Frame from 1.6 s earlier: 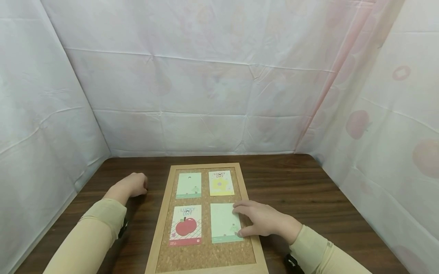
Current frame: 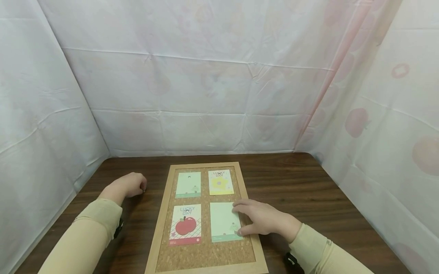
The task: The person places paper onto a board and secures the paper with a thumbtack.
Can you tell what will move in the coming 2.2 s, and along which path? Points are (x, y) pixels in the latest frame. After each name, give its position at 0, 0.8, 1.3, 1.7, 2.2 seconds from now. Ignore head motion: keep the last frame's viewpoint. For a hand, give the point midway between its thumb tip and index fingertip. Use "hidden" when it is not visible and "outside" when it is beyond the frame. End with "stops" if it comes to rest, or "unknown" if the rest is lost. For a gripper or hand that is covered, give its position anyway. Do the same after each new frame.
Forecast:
small metal thumbtack: (143, 191) (153, 182) (168, 171) (181, 169) (186, 173)
left hand: (138, 193) (150, 185) (164, 174) (177, 172) (182, 176)

